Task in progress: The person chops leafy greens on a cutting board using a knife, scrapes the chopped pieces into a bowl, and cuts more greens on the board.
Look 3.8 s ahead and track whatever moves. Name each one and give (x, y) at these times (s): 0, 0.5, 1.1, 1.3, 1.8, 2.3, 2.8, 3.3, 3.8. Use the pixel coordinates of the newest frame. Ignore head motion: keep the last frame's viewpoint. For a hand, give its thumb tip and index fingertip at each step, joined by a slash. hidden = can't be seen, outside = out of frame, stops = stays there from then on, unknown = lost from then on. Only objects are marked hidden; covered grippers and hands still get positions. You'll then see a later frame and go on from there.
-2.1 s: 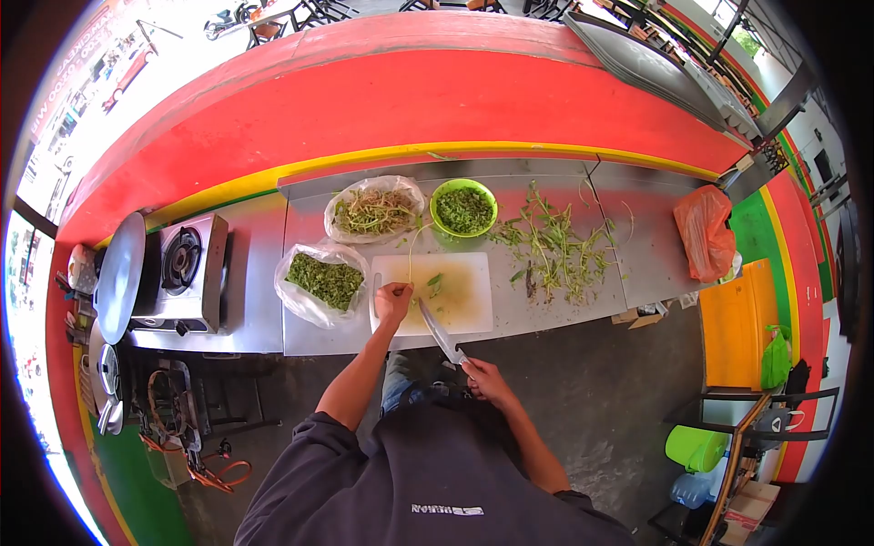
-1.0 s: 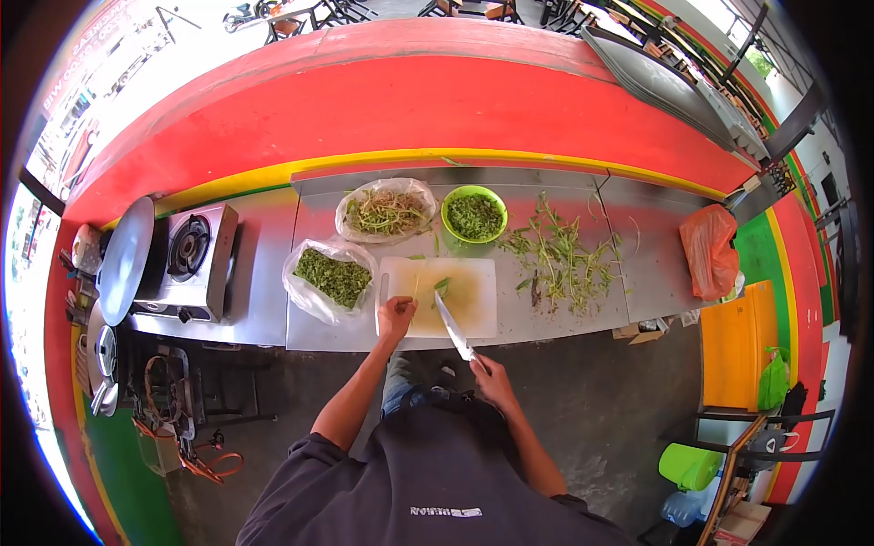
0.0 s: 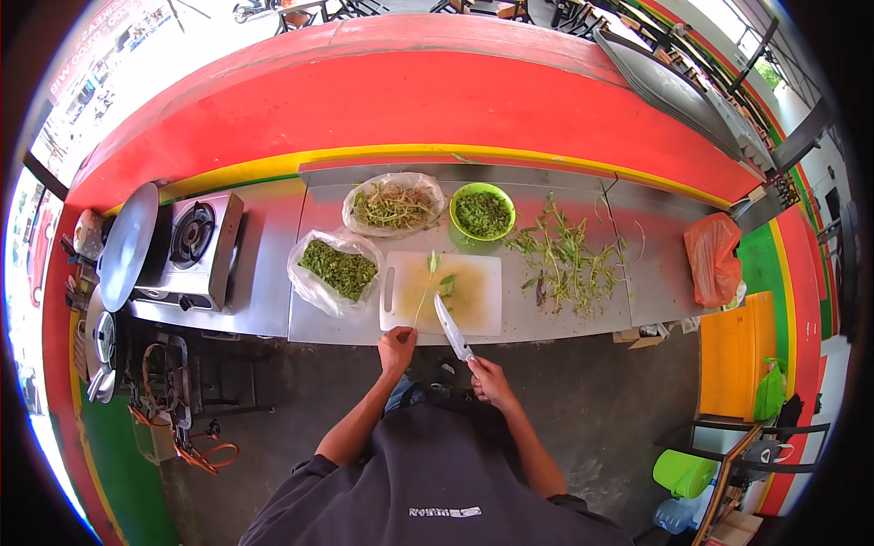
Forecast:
long leafy green stem: (425, 292) (429, 299) (429, 303) (426, 309) (422, 312) (418, 316) (416, 316) (415, 323) (414, 325)
left hand: (414, 328)/(411, 327) (419, 332)/(415, 332) (422, 335)/(418, 334) (416, 339)/(412, 338) (415, 343)/(410, 343) (414, 347)/(410, 346) (407, 348)/(403, 345) (403, 359)/(400, 355) (402, 361)/(400, 358)
right hand: (469, 359)/(463, 356) (471, 361)/(464, 360) (468, 359)/(464, 356) (469, 358)/(468, 353) (470, 351)/(473, 342) (468, 347)/(469, 338) (468, 348)/(470, 338) (472, 350)/(473, 338) (472, 342)/(472, 329)

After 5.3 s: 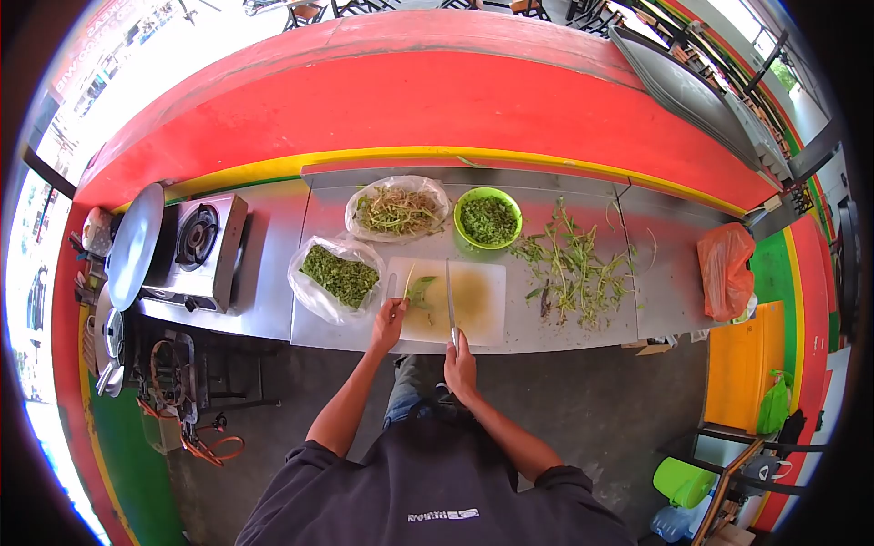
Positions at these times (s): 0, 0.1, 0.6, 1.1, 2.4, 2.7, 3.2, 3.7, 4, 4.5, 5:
kitchen knife: (451, 306) (451, 305) (489, 328) (490, 343) (469, 311) (466, 301) (462, 301) stops
long leafy green stem: (408, 280) (407, 278) (439, 305) (449, 304) (430, 311) (428, 309) stops
left hand: (404, 301)/(405, 300) (403, 302)/(403, 300) (423, 322)/(421, 314) (455, 303)/(463, 293) (450, 308)/(459, 299) stops
right hand: (447, 341)/(454, 325) (449, 340)/(457, 325) (492, 358)/(499, 343) (500, 379)/(504, 357) (478, 346)/(482, 323) (475, 340)/(479, 317) (471, 338)/(475, 315) stops

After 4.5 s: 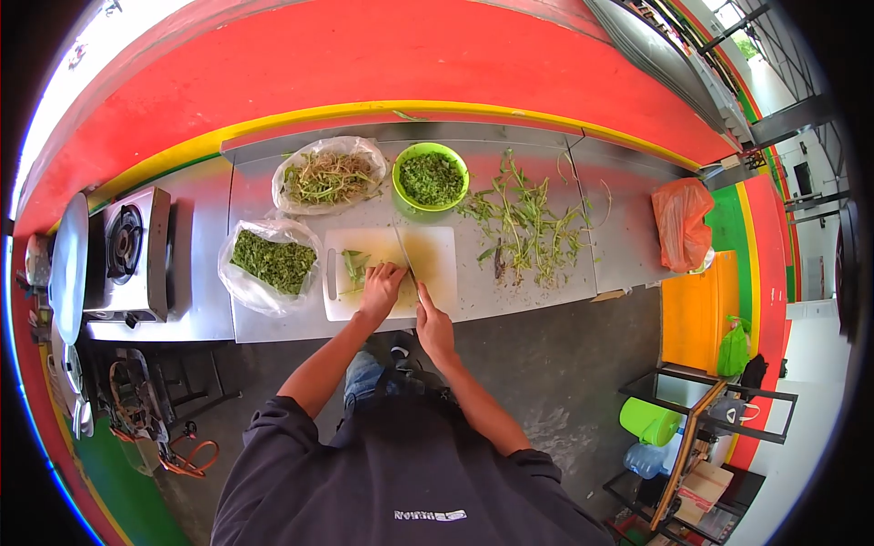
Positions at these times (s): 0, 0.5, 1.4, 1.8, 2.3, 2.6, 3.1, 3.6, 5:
long leafy green stem: (370, 283) (368, 283) (370, 285) (373, 282) (374, 281) (374, 278) (376, 277) (381, 273) (388, 273)

